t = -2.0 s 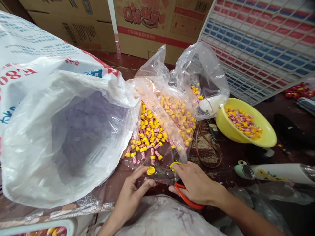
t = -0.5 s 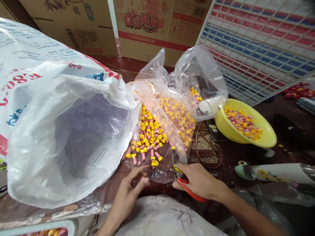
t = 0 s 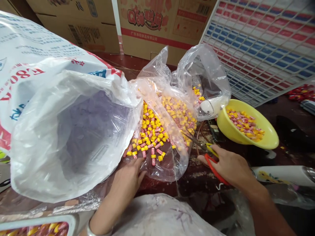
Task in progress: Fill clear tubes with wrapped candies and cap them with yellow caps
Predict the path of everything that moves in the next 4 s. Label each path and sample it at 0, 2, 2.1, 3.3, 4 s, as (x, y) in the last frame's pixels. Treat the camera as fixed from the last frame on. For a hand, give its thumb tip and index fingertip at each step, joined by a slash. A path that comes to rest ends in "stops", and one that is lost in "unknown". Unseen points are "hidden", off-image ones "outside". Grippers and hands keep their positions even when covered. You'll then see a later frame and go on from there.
red and yellow scissors: (207, 152) (207, 162) stops
clear tube with yellow cap: hidden hidden hidden (123, 180) (120, 171)
right hand: (202, 155)/(210, 155) (216, 83)/(212, 84) (214, 85)/(210, 85) (124, 200)/(123, 173) (161, 155)/(162, 154)

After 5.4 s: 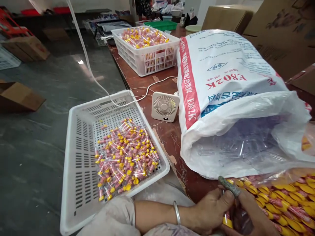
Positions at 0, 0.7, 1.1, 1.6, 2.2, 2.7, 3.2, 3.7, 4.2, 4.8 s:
clear tube with yellow cap: hidden hidden hidden hidden (243, 206) (266, 228) (230, 188) (234, 191) (240, 196) (264, 203)
clear tube with yellow cap: hidden hidden hidden hidden hidden hidden hidden hidden (254, 205) (272, 215)
left hand: (231, 192)/(247, 196) (136, 158)/(140, 152) (161, 156)/(162, 153) (209, 153)/(204, 149) (250, 217)/(242, 207) outside/(270, 228) (236, 196)/(237, 197) (215, 143)/(211, 138) (262, 217)/(255, 206) outside/(286, 231)

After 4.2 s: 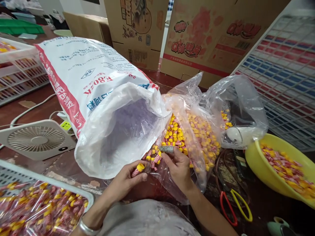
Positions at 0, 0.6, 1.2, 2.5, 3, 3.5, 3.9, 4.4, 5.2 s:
clear tube with yellow cap: (138, 170) (144, 164) (135, 138) hidden hidden hidden (121, 172) (126, 175) (129, 180)
clear tube with yellow cap: (147, 168) (151, 168) (138, 133) hidden hidden hidden (129, 165) (134, 168) (138, 174)
clear tube with yellow cap: hidden hidden hidden hidden hidden hidden (137, 168) (143, 169) (149, 172)
left hand: (148, 173)/(151, 167) (159, 173)/(160, 169) (145, 137)/(143, 131) unknown
right hand: (163, 154)/(161, 154) (143, 183)/(150, 162) (180, 160)/(182, 163) (227, 149)/(222, 152) (285, 149)/(283, 147) (184, 152)/(183, 153) (157, 159)/(159, 155) (162, 158)/(161, 160) (145, 182)/(147, 163)

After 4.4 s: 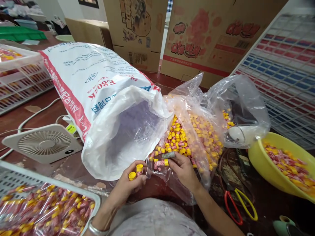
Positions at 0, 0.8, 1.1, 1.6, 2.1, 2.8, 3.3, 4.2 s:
clear tube with yellow cap: (132, 176) (135, 181) (114, 198) hidden hidden hidden hidden hidden
clear tube with yellow cap: (139, 170) (143, 175) (122, 189) hidden hidden hidden hidden hidden
clear tube with yellow cap: (148, 170) (154, 173) (131, 187) hidden hidden hidden hidden hidden
clear tube with yellow cap: hidden hidden hidden hidden hidden (154, 173) (159, 174) (135, 153)
left hand: (147, 175)/(145, 167) (152, 184)/(150, 172) (128, 201)/(129, 193) (66, 214)/(67, 207) (144, 142)/(145, 140) (156, 181)/(155, 171) (165, 180)/(165, 176) (144, 152)/(144, 150)
right hand: (166, 159)/(165, 161) (150, 183)/(152, 165) (147, 194)/(145, 168) (180, 159)/(181, 158) (177, 163)/(175, 161) (177, 167)/(177, 167) (155, 189)/(157, 168) (155, 164)/(156, 165)

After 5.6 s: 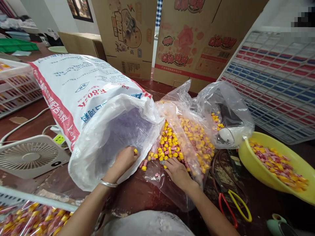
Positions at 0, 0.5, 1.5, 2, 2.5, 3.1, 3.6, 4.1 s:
large clear bag of yellow-capped candies: (182, 141) (182, 141) (182, 141) (182, 141) (172, 134) (187, 134) (181, 149) (176, 150)
clear tube with yellow cap: (135, 151) (137, 180) (130, 183) hidden hidden hidden hidden hidden
clear tube with yellow cap: hidden (151, 176) (136, 183) hidden hidden hidden hidden hidden
left hand: (136, 154)/(136, 156) (151, 185)/(151, 182) (142, 181)/(141, 174) unknown
right hand: (167, 167)/(164, 169) (160, 161)/(160, 159) (130, 210)/(141, 182) (168, 134)/(175, 111) (174, 94)/(178, 87) (221, 66)/(218, 70) (189, 99)/(188, 105) (179, 121)/(175, 120)

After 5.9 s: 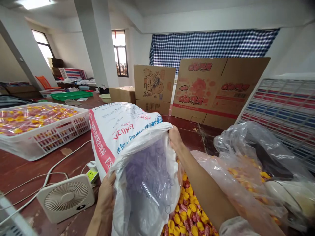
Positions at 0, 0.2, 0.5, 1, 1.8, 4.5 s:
left hand: (121, 169)/(118, 166) (122, 174)/(121, 171) (125, 187)/(123, 183) (142, 219)/(142, 209) outside outside
right hand: (160, 129)/(157, 129) (162, 128)/(159, 128) (163, 126)/(161, 128) (182, 152)/(184, 144) outside outside

